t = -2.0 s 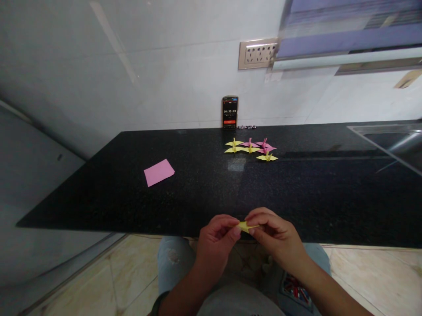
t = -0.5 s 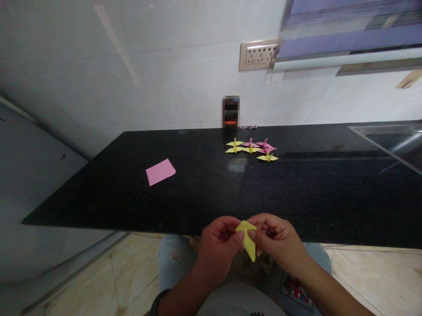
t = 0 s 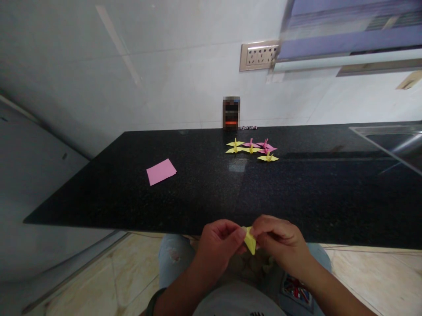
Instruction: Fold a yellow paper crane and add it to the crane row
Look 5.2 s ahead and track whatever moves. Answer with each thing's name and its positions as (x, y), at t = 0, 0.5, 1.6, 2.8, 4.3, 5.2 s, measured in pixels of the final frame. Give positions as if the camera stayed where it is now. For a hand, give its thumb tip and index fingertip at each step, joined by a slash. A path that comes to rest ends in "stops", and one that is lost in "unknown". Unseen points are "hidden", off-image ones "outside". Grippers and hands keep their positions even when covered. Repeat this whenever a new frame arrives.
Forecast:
partly folded yellow paper: (249, 239) (248, 237) (242, 232) (244, 235) (242, 225) (244, 227)
left hand: (245, 229)/(247, 235) (245, 236)/(247, 240) (245, 231)/(249, 241) (239, 227)/(241, 226) (233, 221)/(234, 222) (238, 231)/(239, 224)
right hand: (256, 234)/(251, 238) (250, 234)/(247, 240) (249, 230)/(244, 232) (253, 231)/(246, 233) (249, 222)/(243, 213) (253, 233)/(249, 240)

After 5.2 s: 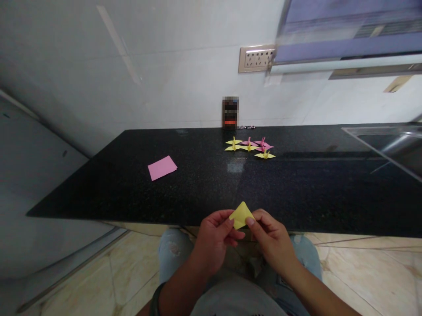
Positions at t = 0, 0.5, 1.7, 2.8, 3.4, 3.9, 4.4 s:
partly folded yellow paper: (241, 215) (237, 214) (232, 208) (239, 213) (232, 222) (234, 218) (234, 219)
left hand: (236, 218)/(236, 213) (229, 213)/(234, 214) (226, 209)/(234, 207) (243, 223)/(244, 213) (238, 223)/(236, 211) (240, 221)/(240, 212) (236, 220)/(235, 211)
right hand: (249, 220)/(246, 227) (246, 215)/(245, 218) (246, 220)/(241, 207) (242, 222)/(235, 222) (242, 229)/(232, 228) (239, 225)/(229, 225) (243, 217)/(246, 219)

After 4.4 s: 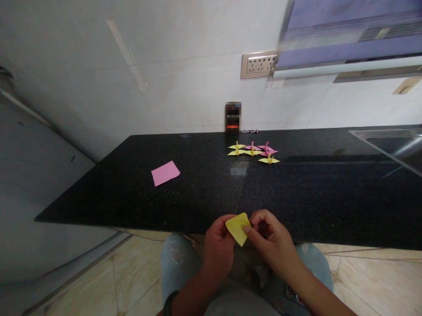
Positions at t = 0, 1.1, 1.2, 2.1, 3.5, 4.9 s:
partly folded yellow paper: (238, 228) (244, 223) (245, 226) (246, 233) (241, 226) (237, 221)
left hand: (240, 229)/(239, 219) (231, 216)/(241, 222) (233, 217)/(241, 223) (242, 224)/(247, 226) (239, 218)/(244, 231) (231, 218)/(235, 228)
right hand: (247, 227)/(251, 228) (243, 222)/(244, 225) (243, 223)/(243, 224) (246, 218)/(246, 229) (245, 239)/(241, 240) (235, 231)/(237, 240)

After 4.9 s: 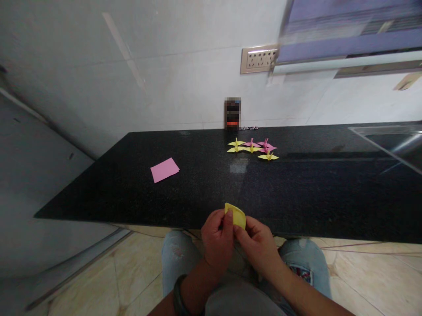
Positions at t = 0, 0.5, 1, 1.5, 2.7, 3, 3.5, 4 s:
partly folded yellow paper: (236, 216) (238, 215) (238, 214) (237, 213) (240, 225) stops
left hand: (230, 213)/(234, 223) (232, 214)/(235, 209) (231, 214)/(235, 228) (231, 212)/(236, 224) (240, 220)/(243, 215) (239, 219)/(241, 215) (235, 215)/(240, 214) (235, 215)/(238, 220)
right hand: (234, 225)/(236, 235) (236, 220)/(235, 226) (238, 219)/(241, 229) (241, 220)/(243, 231) (242, 219)/(241, 219) (238, 218)/(238, 220) (245, 214)/(238, 217) (248, 211)/(242, 218)

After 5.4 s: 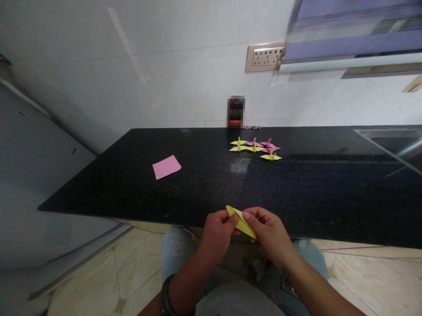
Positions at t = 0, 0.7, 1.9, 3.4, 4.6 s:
left hand: (240, 215)/(245, 218) (246, 224)/(246, 219) (233, 208)/(235, 209) (241, 217)/(242, 220) (244, 218)/(243, 217)
right hand: (245, 214)/(243, 218) (246, 216)/(247, 224) (244, 228)/(246, 229) (253, 214)/(244, 215) (244, 214)/(244, 216)

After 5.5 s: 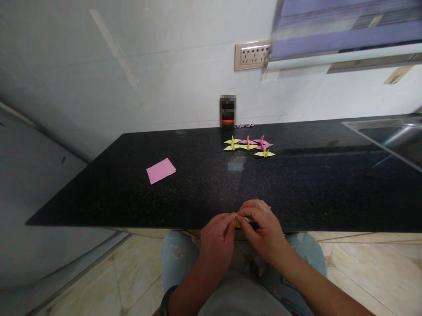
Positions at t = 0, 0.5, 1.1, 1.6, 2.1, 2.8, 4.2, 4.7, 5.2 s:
partly folded yellow paper: (238, 220) (238, 216) (244, 227) (243, 228) (241, 228) (242, 235) (238, 213) (236, 221) (235, 223)
left hand: (234, 222)/(242, 215) (233, 215)/(235, 214) (237, 216)/(240, 217) (238, 216)/(240, 218) (235, 216)/(238, 219) (237, 221)/(241, 226) (232, 211)/(234, 206) (232, 213)/(238, 217) (233, 213)/(237, 214)
right hand: (241, 218)/(238, 219) (239, 220)/(239, 214) (246, 211)/(243, 218) (244, 213)/(241, 219) (244, 214)/(240, 220) (239, 214)/(242, 223) (239, 216)/(238, 221) (235, 221)/(238, 241) (236, 217)/(238, 225)

